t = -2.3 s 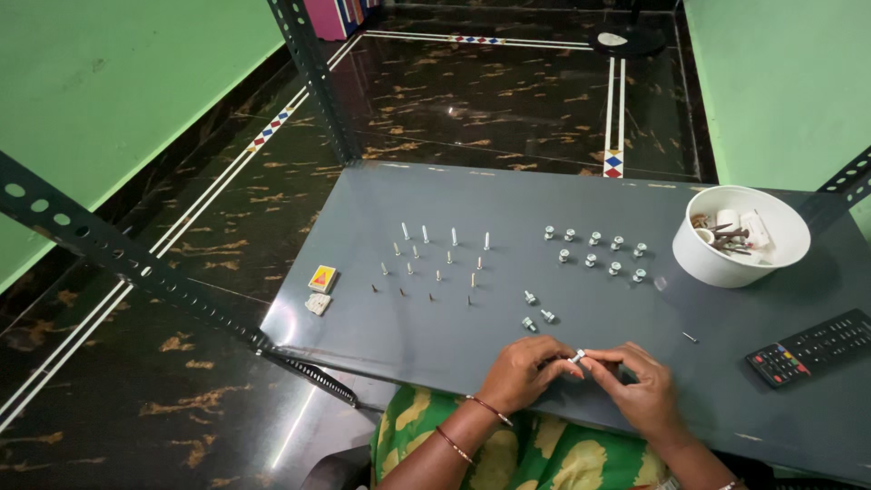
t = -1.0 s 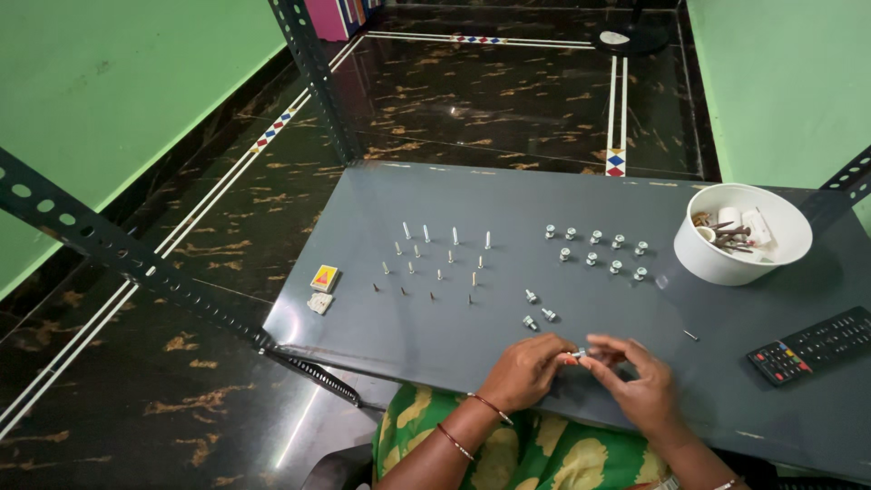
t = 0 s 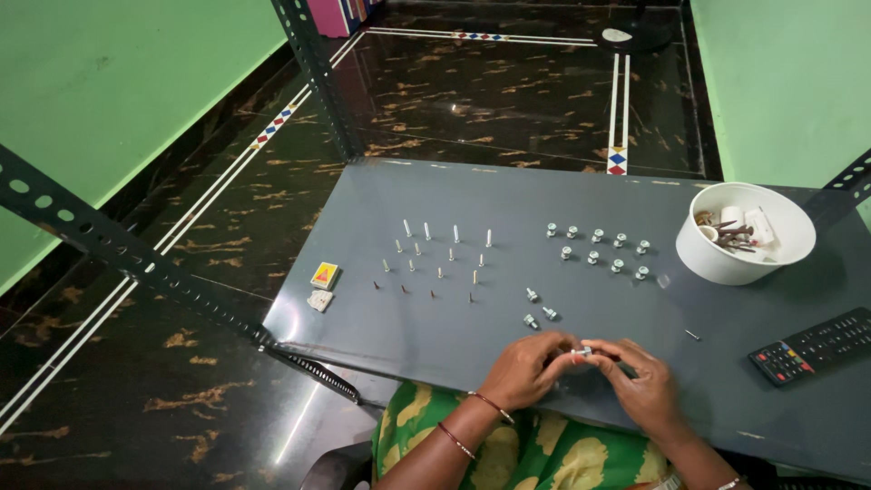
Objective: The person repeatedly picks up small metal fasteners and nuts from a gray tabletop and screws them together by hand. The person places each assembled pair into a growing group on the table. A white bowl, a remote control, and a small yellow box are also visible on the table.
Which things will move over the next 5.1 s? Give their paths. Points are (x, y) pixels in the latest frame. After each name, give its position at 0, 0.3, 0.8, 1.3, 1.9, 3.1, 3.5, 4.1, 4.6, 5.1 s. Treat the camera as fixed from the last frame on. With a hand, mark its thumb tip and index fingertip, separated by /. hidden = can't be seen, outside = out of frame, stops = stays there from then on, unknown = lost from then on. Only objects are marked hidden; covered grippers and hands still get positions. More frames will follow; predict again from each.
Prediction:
silver bolt with nut: (582, 353) (581, 353) (579, 353) (579, 353) (580, 350) (544, 235) (542, 238) (547, 244) stops
left hand: (576, 358)/(572, 350) (579, 365)/(576, 350) (575, 364)/(574, 352) (574, 363)/(574, 350) (575, 365)/(570, 331) (513, 317)/(506, 294) stops
right hand: (594, 359)/(590, 341) (592, 361)/(590, 343) (590, 361)/(595, 344) (594, 361)/(591, 345) (593, 359)/(595, 341) (548, 245)/(555, 234) (545, 246)/(556, 229) (585, 263)/(591, 244) (565, 255)/(573, 245) (568, 256)/(578, 246)

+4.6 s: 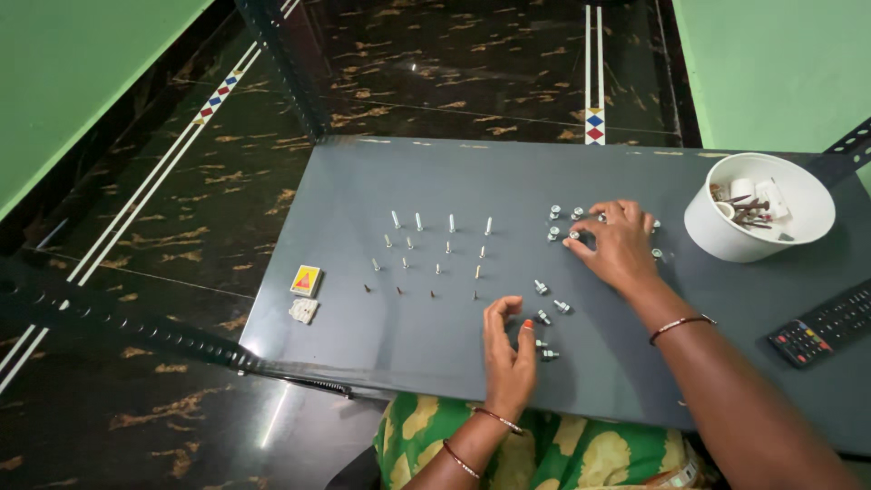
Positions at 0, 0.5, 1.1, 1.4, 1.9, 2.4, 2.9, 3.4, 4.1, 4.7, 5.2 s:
silver bolt with nut: (562, 306) (562, 306) (562, 306) (562, 306) (562, 306) (562, 306) (562, 306) (562, 306) (562, 320) (581, 342) (587, 344)
left hand: (526, 326)/(516, 301) (526, 325)/(514, 300) (526, 325)/(514, 300) (529, 326)/(517, 302) (530, 325)/(520, 300) (521, 326)/(516, 302) (524, 324)/(517, 300) (521, 332)/(514, 306) (564, 331)/(567, 315) (584, 352)/(585, 336) (588, 357)/(591, 344)
right hand: (569, 244)/(577, 233) (572, 245)/(582, 234) (607, 235)/(610, 225) (635, 296)/(641, 294) (617, 337)/(617, 329) (614, 341)/(613, 333) (606, 342)/(604, 332) (608, 341)/(607, 332) (607, 348)/(606, 336) (588, 360)/(591, 348) (593, 348)/(588, 342)

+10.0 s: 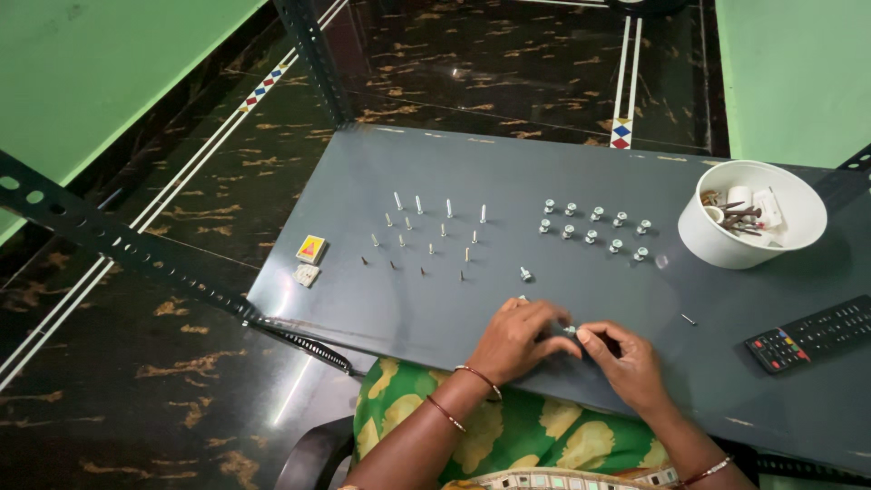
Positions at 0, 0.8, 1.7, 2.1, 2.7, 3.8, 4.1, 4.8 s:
silver bolt with nut: (572, 329) (571, 332) (572, 332) (571, 332) (572, 333) (571, 333) (572, 308) (428, 149)
left hand: (573, 349)/(564, 321) (569, 343)/(567, 324) (564, 335)/(567, 323) (570, 343)/(566, 323) (565, 340)/(565, 325) (572, 348)/(565, 319) (556, 309)/(561, 297) (422, 155)/(443, 147)
right hand: (584, 335)/(580, 335) (585, 337)/(580, 337) (586, 337)/(580, 336) (586, 337)/(579, 336) (585, 337)/(580, 336) (587, 338)/(580, 335) (597, 316)/(590, 312) outside/(425, 455)

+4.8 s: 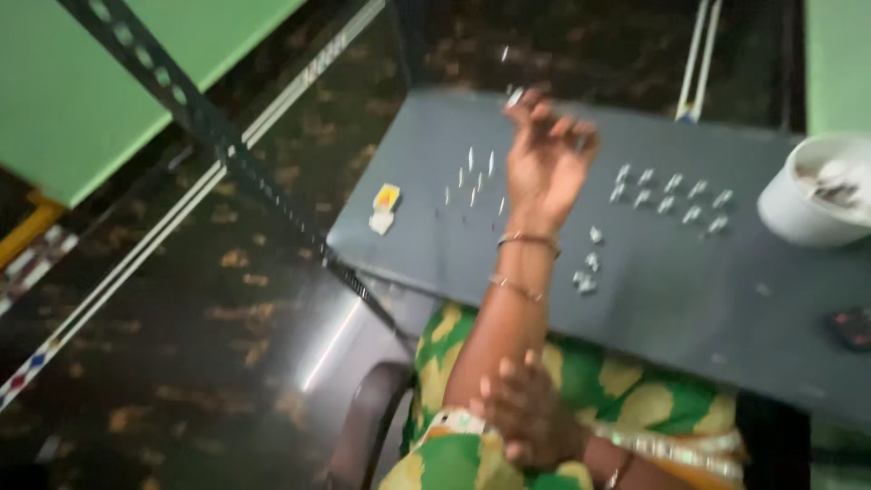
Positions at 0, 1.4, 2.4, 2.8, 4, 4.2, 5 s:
silver bolt with nut: (514, 98) (654, 318) (656, 317) (658, 315) (663, 315) (662, 316) (669, 308)
left hand: (507, 105)/(530, 97) (655, 318)/(655, 310) (651, 318)/(656, 303) (650, 315)/(661, 298) (656, 317)/(660, 298) stops
right hand: (506, 439)/(478, 401) (677, 331)/(666, 315) (670, 331)/(665, 319) (670, 333)/(664, 319) (674, 330)/(667, 317) (671, 331)/(665, 317) (677, 326)/(673, 312)

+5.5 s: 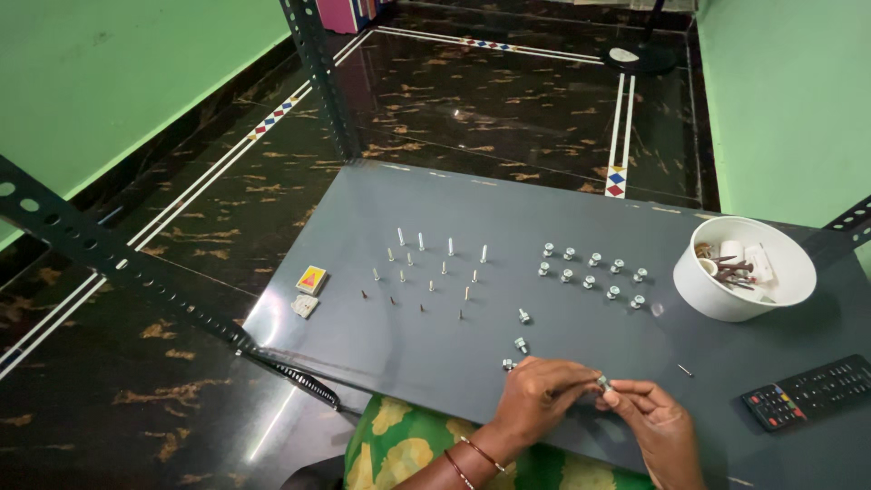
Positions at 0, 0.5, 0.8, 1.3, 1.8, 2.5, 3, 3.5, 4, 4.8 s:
silver bolt with nut: (603, 382) (600, 384) (599, 388) (596, 376) (599, 387) (589, 377) (594, 388) (634, 366) (635, 317) (635, 316)
left hand: (592, 388)/(596, 376) (586, 390)/(600, 368) (591, 391)/(593, 379) (590, 388)/(588, 360) (585, 391)/(598, 375) (585, 384)/(588, 369) (590, 395)/(587, 369) (597, 396)/(594, 381) (592, 390)/(587, 388) (591, 389)/(587, 388)
right hand: (613, 399)/(612, 386) (611, 401)/(608, 388) (611, 402)/(606, 387) (612, 395)/(605, 380) (612, 393)/(601, 381) (608, 395)/(605, 373) (598, 399)/(601, 382) (636, 374)/(647, 361) (637, 322)/(647, 311) (636, 295)/(644, 277)

